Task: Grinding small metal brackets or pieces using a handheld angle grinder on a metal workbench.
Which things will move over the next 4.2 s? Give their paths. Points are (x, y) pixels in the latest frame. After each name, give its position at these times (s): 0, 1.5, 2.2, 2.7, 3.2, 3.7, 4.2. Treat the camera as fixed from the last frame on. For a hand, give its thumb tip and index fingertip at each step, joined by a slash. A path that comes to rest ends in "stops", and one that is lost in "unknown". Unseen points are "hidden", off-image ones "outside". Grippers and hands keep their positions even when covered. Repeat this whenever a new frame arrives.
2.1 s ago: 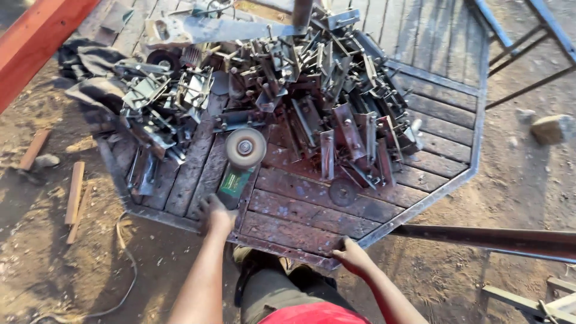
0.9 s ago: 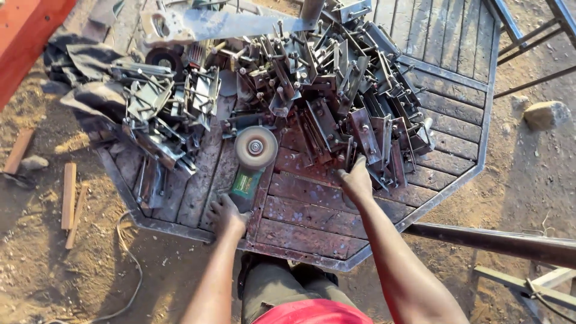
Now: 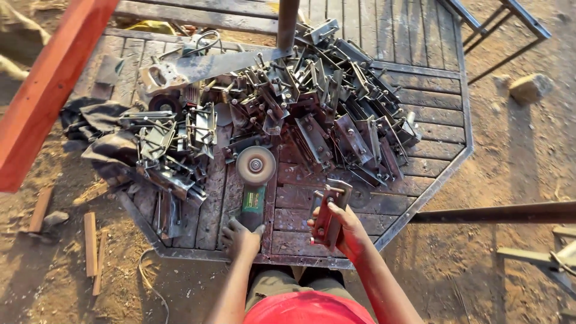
metal bracket with bolts: (330, 213) (357, 213) (358, 226) (363, 226) (363, 224) (346, 212) (343, 209)
left hand: (263, 225)/(234, 223) (353, 196)/(371, 199) (350, 200)/(371, 212) (362, 199)/(375, 211) (360, 199)/(369, 207) (335, 197)/(348, 201) (332, 199)/(357, 198)
right hand: (329, 204)/(327, 202) (374, 206)/(365, 192) (381, 210)/(378, 206) (384, 195)/(381, 204) (389, 205)/(382, 200) (386, 226)/(374, 215) (378, 224)/(386, 227)

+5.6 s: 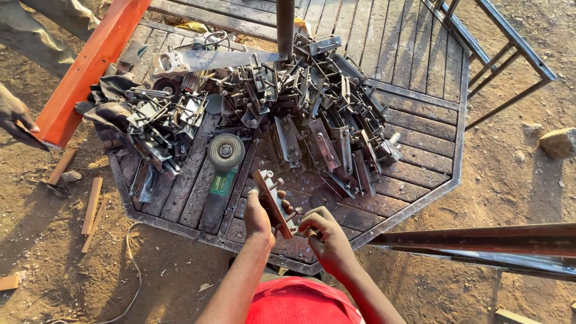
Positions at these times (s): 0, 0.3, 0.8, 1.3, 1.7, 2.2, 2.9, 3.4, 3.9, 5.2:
metal bracket with bolts: (275, 203) (263, 204) (231, 214) (196, 268) (194, 300) (232, 309) (224, 294) (189, 271) hidden (187, 301)
left hand: (255, 191)/(285, 195) (244, 190)/(259, 191) (215, 198)/(224, 196) (171, 264)/(186, 256) (174, 302)/(184, 287) (218, 314)/(230, 301) (214, 295)/(223, 286) (181, 278)/(191, 268) unknown
right hand: (310, 237)/(300, 233) (314, 223)/(311, 215) (301, 237)/(303, 229) (298, 257)/(299, 251) (285, 269)/(285, 264) (278, 295)/(279, 292) (271, 264)/(271, 263) (255, 190)/(259, 186) (254, 182)/(255, 180) (243, 299)/(239, 291)

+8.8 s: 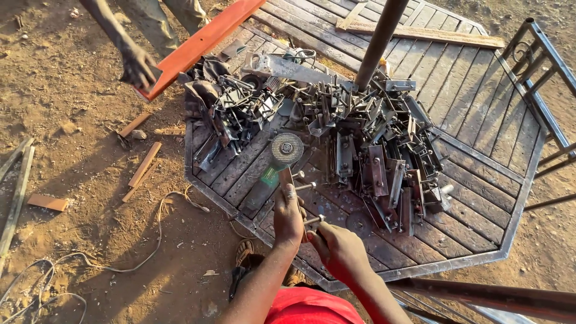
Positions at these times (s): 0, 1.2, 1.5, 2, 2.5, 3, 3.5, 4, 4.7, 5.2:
green angle grinder: (271, 176) (271, 176) (271, 176) (271, 176) (255, 118) (329, 112) (404, 166) (412, 191) (417, 210) (420, 230)
metal bracket with bolts: (293, 203) (300, 200) (301, 199) (240, 193) (194, 173) (239, 178) (325, 228) (338, 228) (337, 231) (304, 215)
left hand: (286, 185)/(297, 196) (295, 181)/(303, 195) (298, 181)/(304, 191) (244, 171)/(245, 177) (201, 151)/(198, 171) (250, 162)/(248, 172) (341, 240)/(331, 215) (355, 248)/(346, 221) (353, 250)/(340, 220) (300, 190)/(304, 202)
right hand: (310, 236)/(323, 243) (313, 231)/(324, 239) (319, 224)/(321, 242) (280, 197)/(283, 204) (263, 171)/(269, 177) (355, 184)/(352, 181) (389, 209)/(366, 204) (390, 211)/(373, 210) (391, 219)/(382, 221) (389, 243)/(393, 240)

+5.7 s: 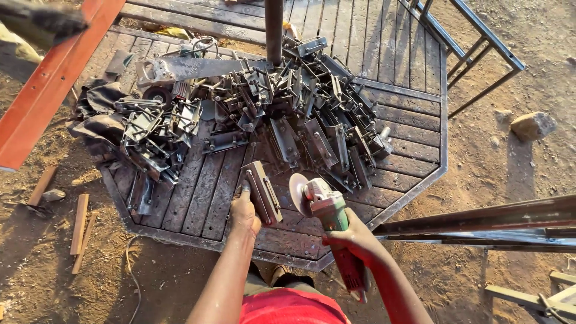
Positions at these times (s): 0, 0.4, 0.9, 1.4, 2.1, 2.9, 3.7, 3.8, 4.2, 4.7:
green angle grinder: (335, 225) (319, 229) (295, 215) (286, 197) (292, 203) (294, 218) (296, 210) (297, 213) (292, 220) (292, 224)
metal bracket with bolts: (262, 193) (270, 193) (267, 180) (268, 171) (275, 192) (272, 197) (272, 183) (270, 181) (270, 163) (269, 163)
left hand: (246, 182)/(253, 183) (258, 179)/(264, 176) (259, 162)/(270, 162) (261, 152)/(269, 155) (272, 173)/(272, 180) (269, 177)/(273, 182) (266, 162)/(274, 166) (263, 159)/(271, 164) (260, 147)/(267, 148) (256, 148)/(266, 146)
right hand: (321, 239)/(331, 222) (314, 248)/(320, 230) (292, 236)/(306, 220) (281, 221)/(300, 207) (287, 227)/(305, 216) (283, 242)/(305, 231) (287, 234)/(306, 223) (289, 235)/(307, 227) (287, 245)/(301, 233) (285, 250)/(301, 232)

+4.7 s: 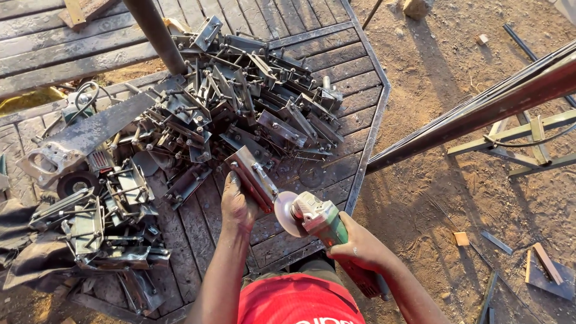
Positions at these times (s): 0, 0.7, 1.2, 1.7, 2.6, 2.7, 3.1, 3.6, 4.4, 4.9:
green angle grinder: (331, 234) (341, 225) (336, 205) (333, 211) (330, 228) (330, 228) (334, 224) (333, 224) (332, 224) (318, 223)
metal bracket with bolts: (253, 179) (259, 200) (277, 222) (279, 207) (248, 180) (242, 180) (228, 216) (233, 211) (243, 223) (259, 205)
left hand: (233, 174)/(242, 166) (242, 182)/(252, 185) (274, 196)/(281, 201) (268, 187)/(275, 190) (229, 172)/(237, 167) (223, 177)/(230, 172) (228, 239)/(232, 243) (224, 192)/(216, 196) (233, 202)/(243, 219) (242, 185)/(263, 192)
right hand: (330, 253)/(328, 225) (336, 243)/(344, 225) (329, 224)/(343, 201) (325, 229)/(339, 206) (324, 248)/(332, 219) (325, 247)/(333, 217) (329, 242)/(337, 223) (328, 242)/(337, 224) (325, 242)/(335, 224) (314, 240)/(317, 215)

